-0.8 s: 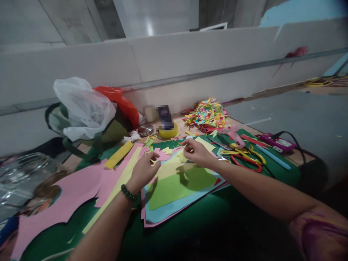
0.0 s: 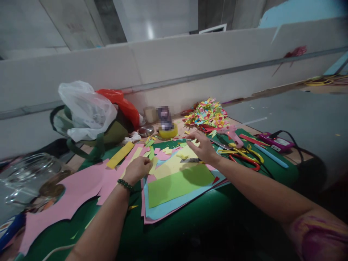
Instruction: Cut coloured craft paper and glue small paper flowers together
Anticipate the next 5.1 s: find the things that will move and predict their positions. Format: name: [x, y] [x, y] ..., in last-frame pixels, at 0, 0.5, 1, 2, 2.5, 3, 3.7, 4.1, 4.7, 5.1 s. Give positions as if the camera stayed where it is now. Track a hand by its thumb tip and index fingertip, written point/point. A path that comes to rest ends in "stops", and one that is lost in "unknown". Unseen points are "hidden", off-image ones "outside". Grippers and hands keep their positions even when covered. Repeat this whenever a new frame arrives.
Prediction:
pink hot glue gun: [232, 133] [232, 133] [232, 133] [232, 133] [230, 127] [200, 168] [196, 169] [204, 161] [220, 144] [230, 132]
small pale yellow paper piece: [153, 165] [160, 159] [167, 163] [180, 174] [181, 177] [179, 175] [179, 176] [179, 177] [175, 178] [170, 164]
left hand: [151, 163]/[150, 170] [161, 156]/[157, 163] [166, 159]/[164, 167] [177, 179]/[183, 180] [178, 183]/[182, 186] [177, 185]/[179, 190] [176, 186]/[180, 190] [175, 183]/[178, 189] [172, 183]/[172, 179] [172, 164]/[168, 168]
right hand: [187, 141]/[186, 141] [180, 147]/[181, 151] [175, 160]/[174, 152] [202, 156]/[212, 159] [228, 134]/[236, 137] [198, 178]/[214, 186] [199, 179]/[215, 185] [205, 177]/[217, 180] unknown

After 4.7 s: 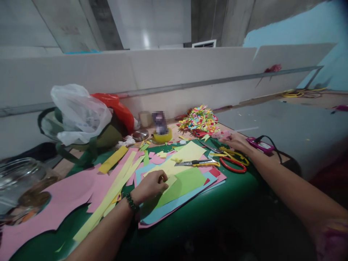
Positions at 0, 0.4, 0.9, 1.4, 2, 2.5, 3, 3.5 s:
pink hot glue gun: [210, 146] [219, 136] stops
small pale yellow paper piece: [170, 181] [165, 166] [159, 165] [164, 162] [166, 162] [168, 164] [167, 164] [180, 154]
left hand: [167, 186]/[167, 183] [167, 167]/[163, 171] [163, 161]/[159, 167] [165, 162]/[166, 165] [167, 164]/[168, 167] [168, 166]/[168, 170] [168, 166]/[166, 166] [147, 156]/[146, 155]

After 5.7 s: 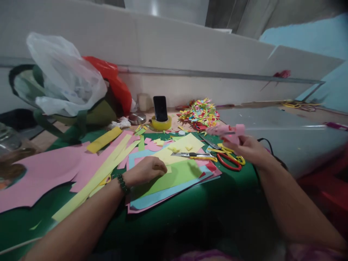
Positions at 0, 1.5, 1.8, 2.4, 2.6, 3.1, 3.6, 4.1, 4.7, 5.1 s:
pink hot glue gun: [231, 133] [237, 122] [226, 133] stops
small pale yellow paper piece: [168, 169] [157, 161] [162, 155] [161, 152] [162, 153] [164, 152] [166, 153] [165, 151] [166, 155] [165, 157]
left hand: [163, 173]/[167, 174] [162, 163]/[161, 162] [161, 156]/[158, 157] [163, 154]/[156, 154] [163, 153]/[157, 154] [164, 157]/[164, 160] [164, 159]/[163, 164] [167, 156]/[162, 156] [170, 159]/[164, 160] [168, 160]/[166, 161]
right hand: [220, 143]/[220, 142] [225, 127]/[231, 134] [220, 136]/[227, 139] [172, 156]/[164, 157] [168, 156]/[164, 159] [166, 151]/[172, 152] [167, 153]/[172, 153] [166, 153]/[167, 147] [165, 152]/[165, 145] [166, 158]/[164, 148]

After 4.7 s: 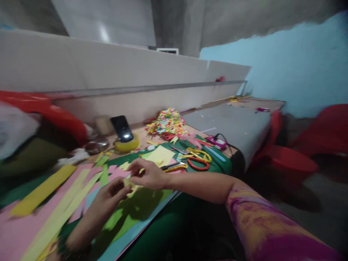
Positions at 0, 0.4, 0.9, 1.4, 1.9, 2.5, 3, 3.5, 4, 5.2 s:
small pale yellow paper piece: [129, 184] [130, 186] [149, 149] [154, 160] [146, 167] hidden hidden hidden hidden hidden
left hand: [135, 187]/[130, 190] [133, 189]/[133, 190] [107, 172]/[105, 173] [101, 172]/[100, 172] [124, 180]/[123, 174] [129, 170]/[131, 165] [124, 164]/[124, 164] [143, 176]/[142, 169] [141, 174]/[141, 169] [135, 170]/[140, 166]
right hand: [129, 180]/[128, 172] [131, 187]/[129, 176] [152, 146]/[152, 139] [155, 155]/[152, 155] [147, 172]/[145, 168] [146, 161]/[143, 160] [158, 153]/[157, 154] [159, 168]/[151, 158] [156, 162]/[148, 159] [155, 152]/[147, 153]

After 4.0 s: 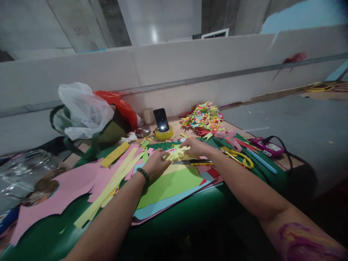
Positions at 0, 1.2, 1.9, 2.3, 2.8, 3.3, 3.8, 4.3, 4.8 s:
right hand: [185, 152]/[179, 148] [185, 143]/[178, 143] [187, 152]/[177, 156] [194, 123]/[190, 122] [201, 119]/[197, 118] [210, 114]/[206, 113] [223, 109]/[213, 108] [222, 109]/[212, 111] [202, 114]/[199, 120]

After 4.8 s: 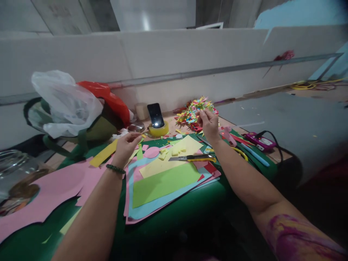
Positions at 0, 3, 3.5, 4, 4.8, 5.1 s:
bunch of yellow and pink paper strips: [130, 155] [130, 155] [130, 155] [130, 155] [104, 163] [96, 157]
right hand: [199, 109]/[196, 116] [186, 120]/[185, 123] [172, 150]/[172, 151] [176, 140]/[178, 144] stops

